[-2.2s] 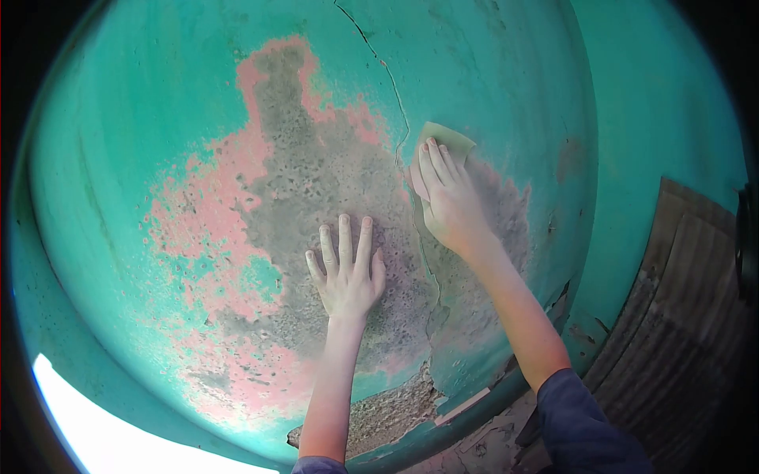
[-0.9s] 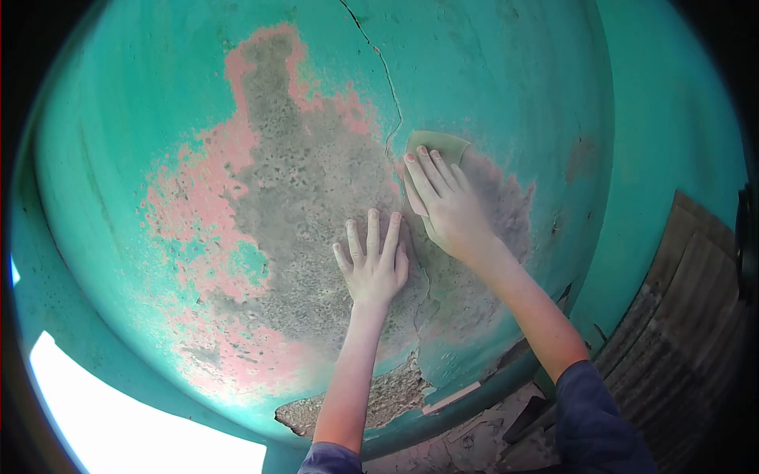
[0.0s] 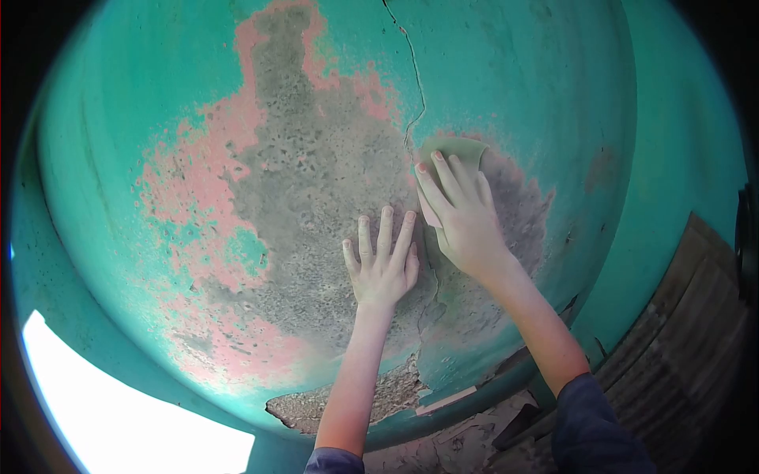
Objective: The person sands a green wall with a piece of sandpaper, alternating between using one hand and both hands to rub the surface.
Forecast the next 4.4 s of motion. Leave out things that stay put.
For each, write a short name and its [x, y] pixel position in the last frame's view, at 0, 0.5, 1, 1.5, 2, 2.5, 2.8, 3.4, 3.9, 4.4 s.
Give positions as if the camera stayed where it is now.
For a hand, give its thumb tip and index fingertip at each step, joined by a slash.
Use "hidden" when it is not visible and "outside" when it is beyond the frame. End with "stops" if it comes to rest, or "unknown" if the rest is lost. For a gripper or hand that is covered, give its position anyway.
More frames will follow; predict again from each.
gray-green sandpaper sheet: [449, 178] [451, 172] [455, 193] [453, 187] [452, 186] [453, 192] [451, 187] [447, 180] [451, 199] [446, 171]
right hand: [441, 210]/[424, 169] [441, 208]/[426, 165] [445, 225]/[430, 185] [438, 219]/[431, 174] [428, 217]/[421, 177] [431, 221]/[425, 179] [430, 216]/[425, 176] [427, 213]/[419, 172] [432, 231]/[425, 192] [424, 204]/[416, 161]

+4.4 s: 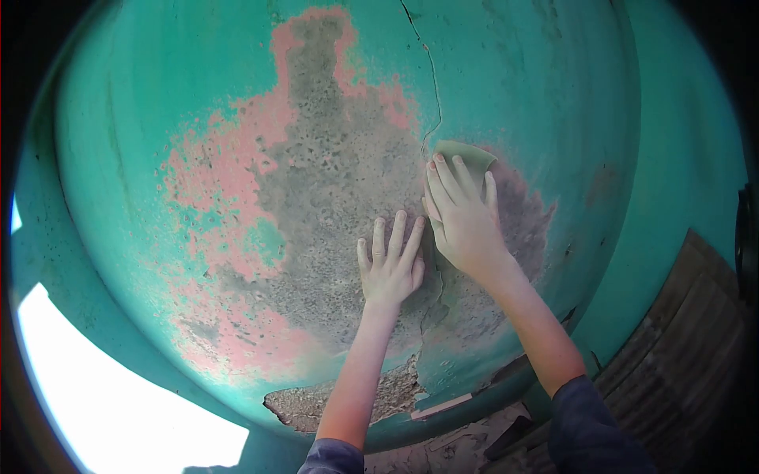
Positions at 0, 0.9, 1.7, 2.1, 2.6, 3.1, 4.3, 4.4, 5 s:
gray-green sandpaper sheet: [458, 179] [460, 215] [444, 235] [375, 290] [299, 207] [276, 187] [307, 164] [329, 207] [361, 253]
left hand: [413, 252]/[419, 220] [398, 274]/[406, 244] [349, 321]/[327, 292] unknown
right hand: [436, 208]/[431, 168] [440, 241]/[437, 202] [419, 258]/[421, 220] [351, 304]/[351, 271] [294, 246]/[275, 207] [282, 226]/[256, 190] [296, 211]/[283, 168] [315, 243]/[306, 203] [336, 281]/[336, 244]

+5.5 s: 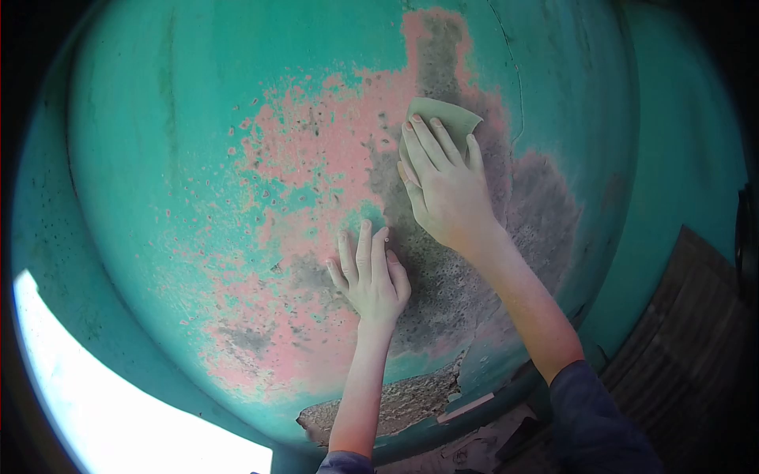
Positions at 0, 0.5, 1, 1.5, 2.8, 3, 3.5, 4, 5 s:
gray-green sandpaper sheet: [439, 140] [464, 172] [464, 268] [474, 254] [348, 294] [311, 273] [276, 249] [305, 269] [269, 214]
left hand: [386, 256]/[379, 229] [386, 257]/[379, 230] [391, 258]/[377, 229] [404, 261]/[378, 229] [386, 318]/[349, 287] [344, 295]/[305, 262] [317, 279]/[288, 237] [334, 296]/[316, 251] [308, 256]/[293, 202]
right hand: [411, 178]/[412, 136] [431, 201]/[442, 156] [447, 294]/[454, 252] [454, 283]/[464, 238] [400, 305]/[373, 295] [404, 278]/[386, 251] [382, 253]/[374, 233] [379, 258]/[375, 241] [375, 261]/[371, 248]

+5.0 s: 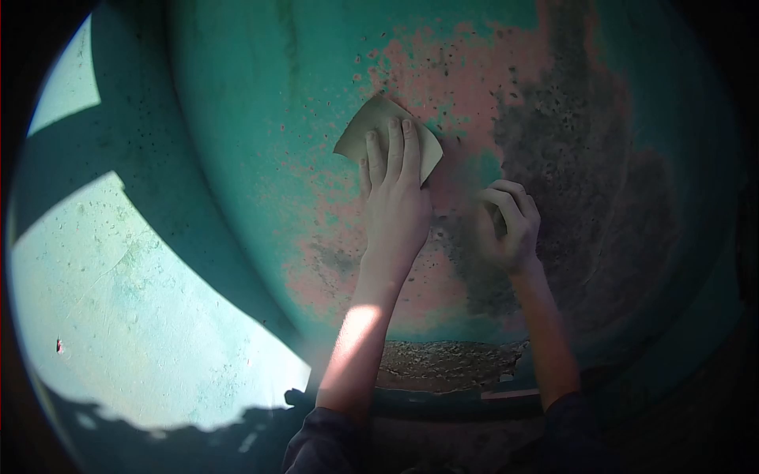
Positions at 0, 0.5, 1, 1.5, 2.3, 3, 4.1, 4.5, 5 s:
gray-green sandpaper sheet: [388, 142] [404, 170] [422, 231] [400, 190] [414, 218] [390, 190] [389, 156] [377, 150] [409, 208]
left hand: [419, 191]/[414, 135] [425, 207]/[427, 151] [435, 251]/[431, 200] [427, 225]/[417, 169] [453, 235]/[426, 194] [422, 220]/[409, 169] [424, 190]/[413, 134] [412, 184]/[396, 126] [434, 235]/[430, 182]
right hand: [483, 212]/[483, 197] [486, 217]/[485, 202] [481, 222]/[483, 202] [476, 225]/[480, 209] stops

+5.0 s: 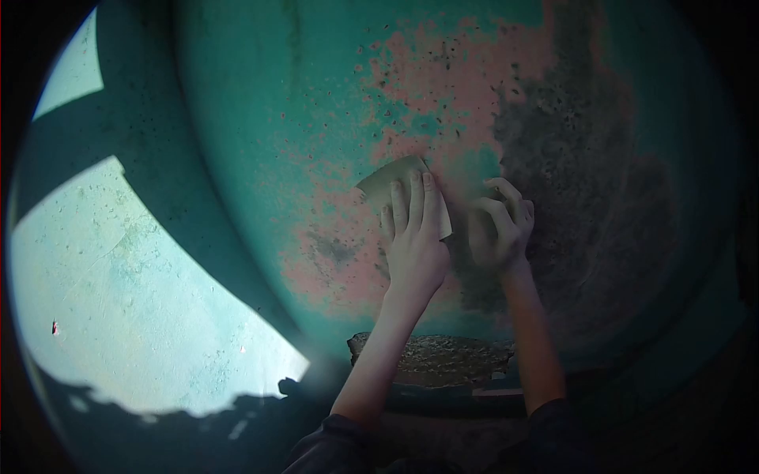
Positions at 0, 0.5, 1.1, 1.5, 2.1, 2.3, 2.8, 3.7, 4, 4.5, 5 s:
gray-green sandpaper sheet: [406, 200] [404, 199] [386, 164] [396, 160] [424, 222] [415, 161] [425, 214] [427, 259] [360, 261] [385, 290] [412, 303]
left hand: [430, 228]/[427, 175] [425, 229]/[422, 177] [415, 197]/[404, 137] [425, 191]/[418, 131] [443, 256]/[442, 206] [440, 200]/[440, 142] [442, 242]/[446, 188] [449, 268]/[432, 233] [399, 260]/[364, 245] [420, 286]/[388, 274] [436, 299]/[406, 287]
right hand: [473, 218]/[476, 205] [472, 219]/[476, 206] [472, 220]/[476, 207] [473, 219]/[477, 205] [475, 223]/[492, 195] [474, 223]/[490, 191] [490, 242]/[503, 217] [491, 250]/[493, 230] [493, 249]/[492, 230] [494, 248]/[491, 234] [492, 252]/[488, 241]

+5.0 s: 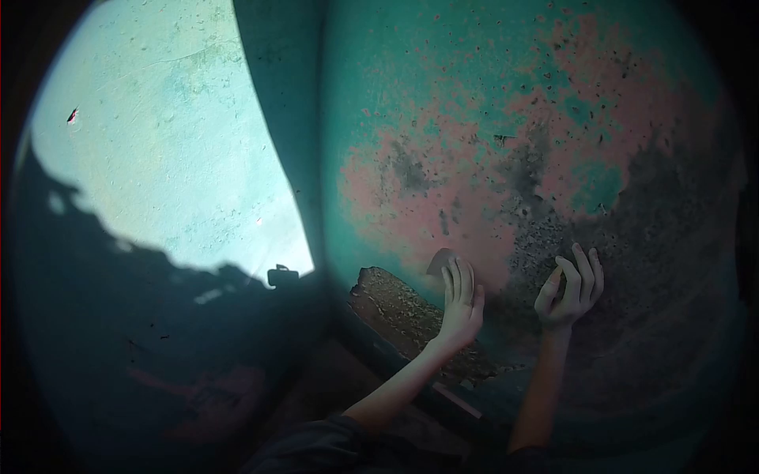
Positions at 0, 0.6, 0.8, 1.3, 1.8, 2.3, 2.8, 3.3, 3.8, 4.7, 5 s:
gray-green sandpaper sheet: [451, 270] [416, 239] [421, 254] [433, 288] [420, 287] [389, 261] [356, 224] [351, 210] [376, 230] [425, 271] [442, 285]
left hand: [475, 281]/[454, 252] [442, 247]/[419, 223] unknown
right hand: [560, 272]/[563, 259] [557, 275]/[561, 261] [554, 275]/[558, 262] [553, 274]/[556, 261] [546, 275]/[550, 260] [545, 277]/[548, 263] [543, 276]/[547, 261] [513, 280]/[523, 255] [458, 281]/[462, 259] [527, 314]/[539, 298] [526, 316]/[535, 299]

